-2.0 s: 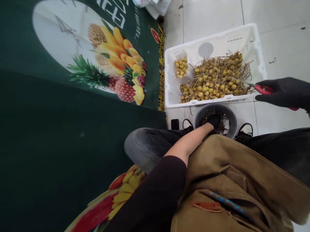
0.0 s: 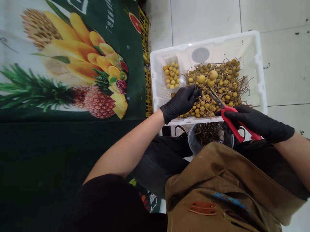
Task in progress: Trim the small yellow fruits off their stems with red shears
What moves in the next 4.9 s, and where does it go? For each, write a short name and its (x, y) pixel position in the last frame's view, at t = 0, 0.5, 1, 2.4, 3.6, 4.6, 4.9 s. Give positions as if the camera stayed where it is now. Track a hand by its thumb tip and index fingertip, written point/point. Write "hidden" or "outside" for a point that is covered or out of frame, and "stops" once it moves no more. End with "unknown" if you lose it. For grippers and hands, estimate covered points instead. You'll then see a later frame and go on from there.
red-handled shears: (226, 110) (230, 107) (229, 109) (229, 101) (253, 112) (243, 111) (240, 110)
bunch of stems with yellow fruits: (202, 84) (203, 85) (199, 87) (170, 74) hidden hidden hidden
bunch of stems with yellow fruits: hidden hidden hidden hidden hidden (208, 88) (211, 97)
left hand: (199, 90)/(198, 97) (198, 91)/(197, 98) (197, 92)/(195, 98) (159, 56)/(174, 80) unknown
right hand: (219, 112)/(228, 121) (220, 112)/(226, 121) (220, 116)/(229, 123) (215, 106)/(222, 109) (244, 120)/(245, 121) (236, 117)/(235, 118) (233, 112)/(236, 119)

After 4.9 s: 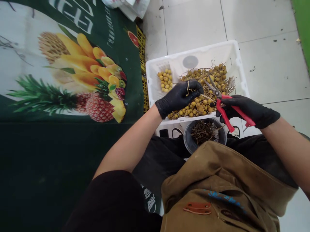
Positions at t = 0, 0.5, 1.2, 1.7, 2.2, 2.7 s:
red-handled shears: (222, 99) (220, 100) (220, 100) (222, 102) (216, 107) (214, 110)
bunch of stems with yellow fruits: (198, 92) (194, 88) (191, 85) (188, 81) (194, 89) (181, 69)
left hand: (205, 94)/(200, 94) (201, 90)/(197, 90) (194, 85)/(192, 86) (191, 82)/(190, 83) (197, 89)/(197, 89) (186, 71)/(187, 72)
right hand: (215, 100)/(221, 108) (216, 101)/(219, 109) (216, 98)/(219, 109) (216, 101)/(223, 113) (211, 106)/(217, 116) (211, 108)/(211, 120)

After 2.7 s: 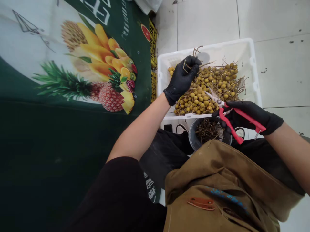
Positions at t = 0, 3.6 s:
red-handled shears: (224, 106) (261, 91)
bunch of stems with yellow fruits: (195, 63) (223, 83)
left hand: (200, 65)/(200, 66) (228, 86)/(225, 91)
right hand: (222, 104)/(221, 116) (252, 85)/(255, 90)

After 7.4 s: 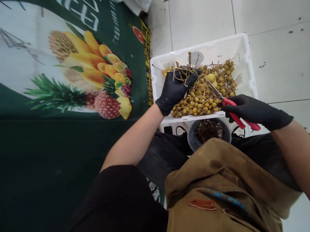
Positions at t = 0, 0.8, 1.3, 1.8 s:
bunch of stems with yellow fruits: (187, 72) (189, 72) (185, 71) (196, 75)
left hand: (201, 76)/(200, 75) (195, 70)/(202, 74) (193, 65)/(197, 70) (209, 77)/(202, 80)
right hand: (219, 109)/(227, 115) (212, 105)/(221, 113) (224, 107)/(222, 101) (223, 105)/(224, 102)

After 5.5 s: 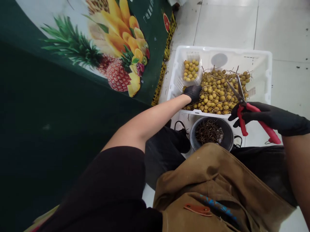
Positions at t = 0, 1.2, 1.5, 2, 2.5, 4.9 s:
red-handled shears: (245, 106) (252, 103) (251, 104) (252, 105) (247, 106) (246, 105)
bunch of stems with yellow fruits: (200, 94) (223, 85) (225, 87) (223, 87) (222, 84) (219, 79)
left hand: (199, 98)/(201, 92) (221, 88)/(224, 85) (219, 93)/(224, 87) (221, 93)/(226, 83) (228, 90)/(223, 89) (225, 83)/(226, 72)
right hand: (237, 118)/(237, 116) (247, 110)/(248, 115) (245, 112)/(248, 117) (241, 107)/(246, 115) (238, 112)/(242, 117) (236, 107)/(243, 118)

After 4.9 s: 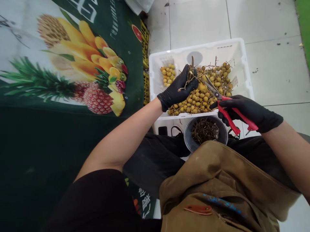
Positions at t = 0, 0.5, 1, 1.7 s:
red-handled shears: (221, 99) (223, 104) (225, 108) (222, 104)
bunch of stems with yellow fruits: (194, 78) (195, 82) (198, 94) (193, 82)
left hand: (199, 82)/(199, 69) (196, 92)/(200, 76) (194, 99)/(202, 94) (198, 87)/(197, 82)
right hand: (211, 105)/(223, 112) (213, 107)/(225, 117) (219, 113)/(225, 117) (212, 107)/(219, 114)

